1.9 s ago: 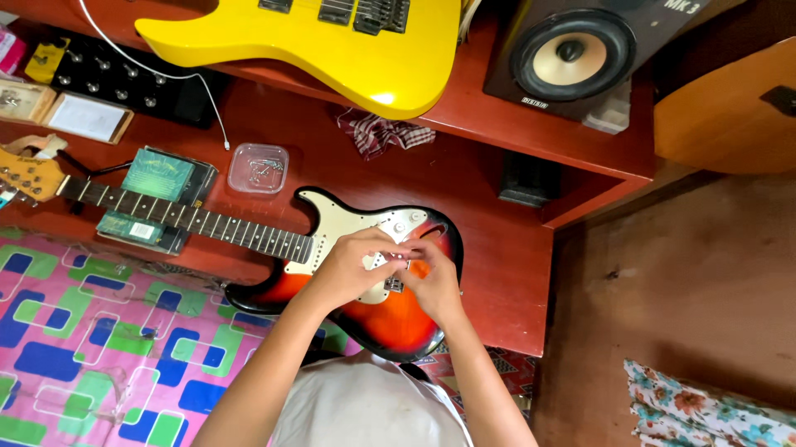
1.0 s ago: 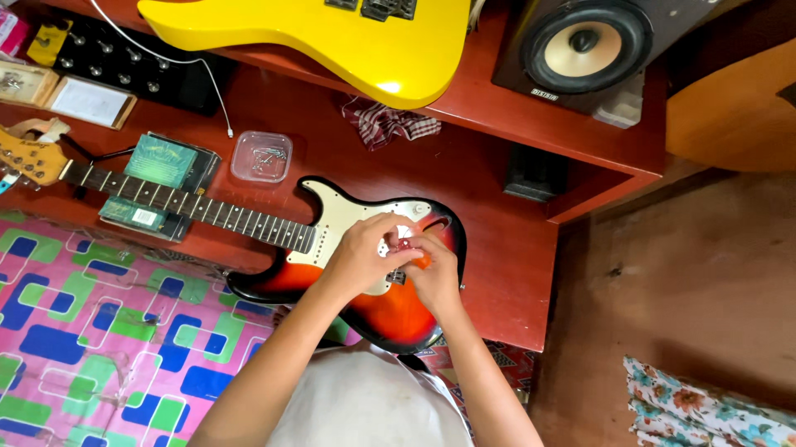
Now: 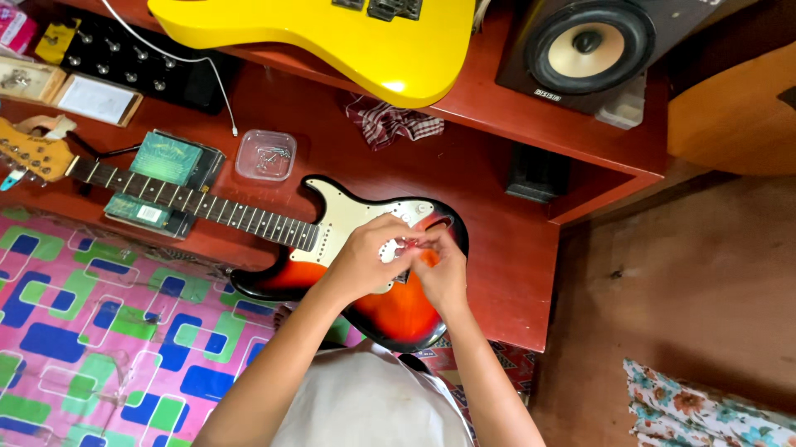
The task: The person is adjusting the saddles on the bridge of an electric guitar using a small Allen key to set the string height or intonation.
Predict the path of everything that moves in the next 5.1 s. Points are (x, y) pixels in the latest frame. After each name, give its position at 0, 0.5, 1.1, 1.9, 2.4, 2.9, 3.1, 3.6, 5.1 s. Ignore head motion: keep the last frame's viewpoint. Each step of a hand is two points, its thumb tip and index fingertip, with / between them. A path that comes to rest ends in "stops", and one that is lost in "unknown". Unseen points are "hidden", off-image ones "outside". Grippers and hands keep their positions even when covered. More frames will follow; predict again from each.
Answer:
red-handled screwdriver: (408, 245) (408, 244) (400, 244) (404, 242) (404, 243) (410, 242) (414, 244) (405, 245) (210, 184)
left hand: (418, 250)/(422, 238) (411, 250)/(419, 238) (416, 252)/(407, 241) (417, 251)/(407, 238) (419, 253)/(405, 236) (420, 253)/(420, 234) (416, 254)/(414, 239) (414, 250)/(403, 241) (228, 181)/(215, 184)
right hand: (414, 256)/(416, 241) (406, 257)/(416, 233) (400, 266)/(401, 247) (402, 261)/(405, 241) (402, 262)/(405, 236) (413, 260)/(414, 230) (407, 262)/(407, 245) (396, 266)/(406, 230) (293, 177)/(295, 174)

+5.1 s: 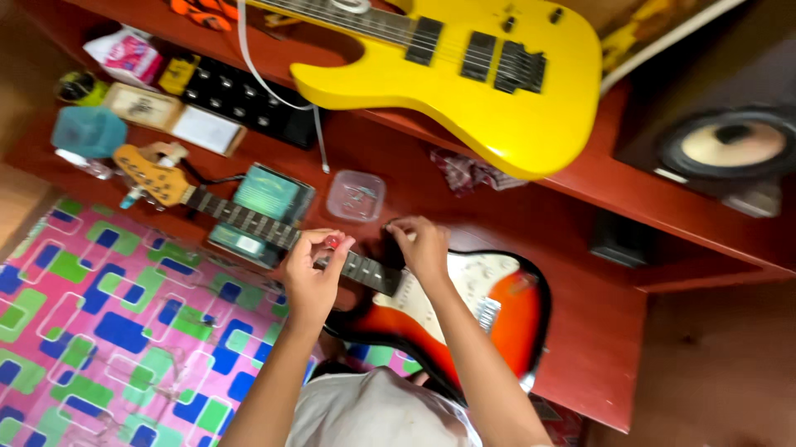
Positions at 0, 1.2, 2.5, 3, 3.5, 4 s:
red-handled screwdriver: (332, 242) (528, 325) (506, 312) (516, 318) (517, 316) (511, 299)
left hand: (349, 240)/(336, 242) (468, 309)/(473, 306) (500, 301)/(515, 283) (522, 324)/(533, 318) (523, 318)/(533, 311) (526, 314)/(535, 295)
right hand: (389, 226)/(391, 223) (525, 319)/(513, 320) (504, 315)/(502, 328) (512, 325)/(514, 310) (502, 320)/(510, 312) (507, 311)/(517, 300)

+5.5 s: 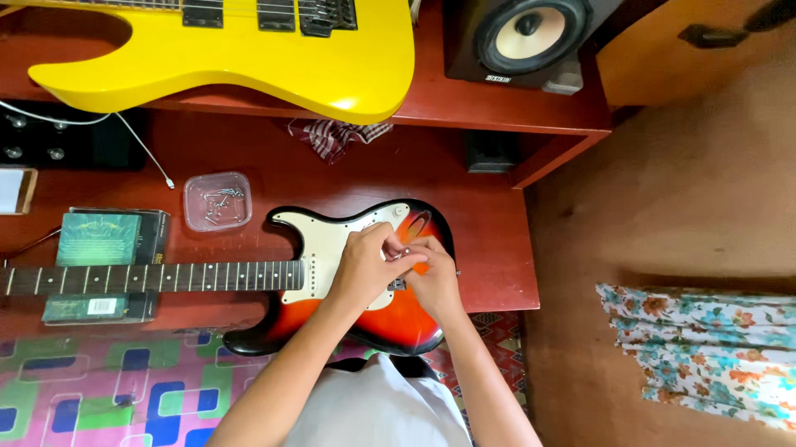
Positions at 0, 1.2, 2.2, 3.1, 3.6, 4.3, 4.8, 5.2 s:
left hand: (416, 258)/(404, 253) (413, 258)/(405, 252) (408, 262)/(417, 246) (412, 260)/(405, 249) (409, 258)/(405, 251) (414, 258)/(416, 247) (419, 255)/(421, 246) (425, 257)/(424, 250)
right hand: (398, 266)/(398, 257) (402, 268)/(406, 254) (403, 265)/(411, 252) (399, 267)/(402, 249) (398, 266)/(402, 252) (408, 263)/(416, 237) (407, 263)/(412, 237) (413, 259)/(417, 243)

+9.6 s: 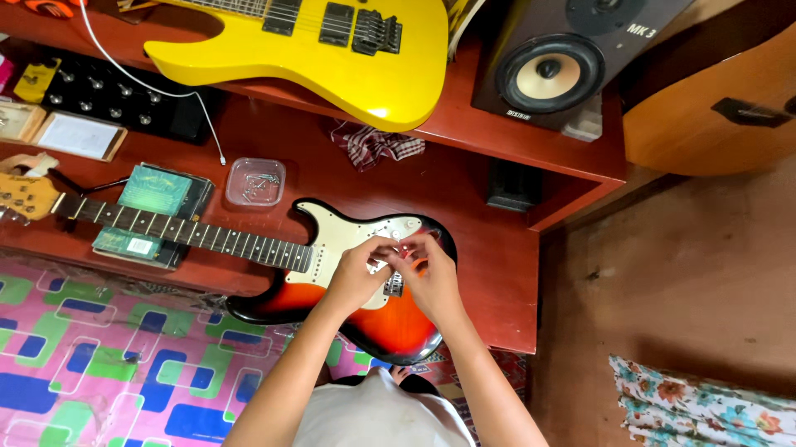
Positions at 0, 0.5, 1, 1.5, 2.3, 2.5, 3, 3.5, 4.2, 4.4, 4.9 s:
red-handled screwdriver: (400, 250) (398, 260) (430, 320) (423, 295) (410, 280) (405, 282) (420, 313) (420, 301) (420, 291) (419, 286) (338, 248)
left hand: (394, 267)/(400, 245) (394, 269)/(397, 258) (387, 277)/(394, 272) (385, 279)/(387, 277) (384, 283)/(385, 280) (382, 285)/(385, 281) (380, 287)/(387, 280) (380, 284)/(385, 279) (379, 289)/(386, 276) (382, 282)/(385, 273) (271, 205)/(271, 204)
right hand: (392, 259)/(403, 242) (388, 265)/(392, 252) (423, 264)/(411, 263) (391, 282)/(393, 277) (390, 280)/(389, 275) (389, 281)/(391, 279) (389, 284)/(392, 285) (387, 282)/(394, 284) (390, 280)/(395, 281) (387, 276)/(390, 276) (339, 223)/(330, 211)

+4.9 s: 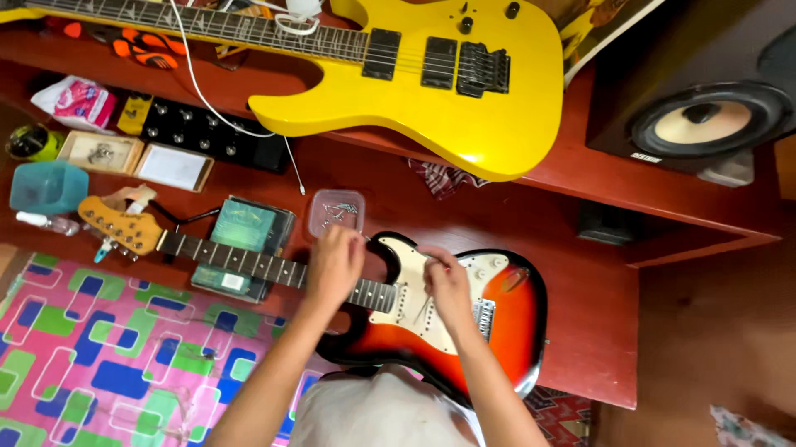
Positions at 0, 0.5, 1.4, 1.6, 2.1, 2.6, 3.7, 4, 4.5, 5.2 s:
red-handled screwdriver: (429, 293) (526, 305) (530, 310) (525, 309) (513, 307) (505, 302) (503, 303) (511, 310) (511, 305) (515, 315)
left hand: (359, 244)/(359, 244) (351, 218)/(348, 216) (475, 316)/(478, 313) (477, 317)/(478, 314) (470, 303)/(478, 292) (511, 309)/(518, 299) (520, 314)/(508, 305) (507, 315)/(518, 309) (518, 318)/(520, 303) (520, 323)/(530, 313)
right hand: (431, 268)/(419, 252) (533, 284)/(517, 301) (523, 285)/(509, 317) (518, 285)/(505, 317) (499, 289)/(498, 319) (494, 311)/(487, 308) (491, 306)/(499, 304) (490, 316)/(508, 289) (500, 310)/(505, 300) (509, 320)/(517, 308)

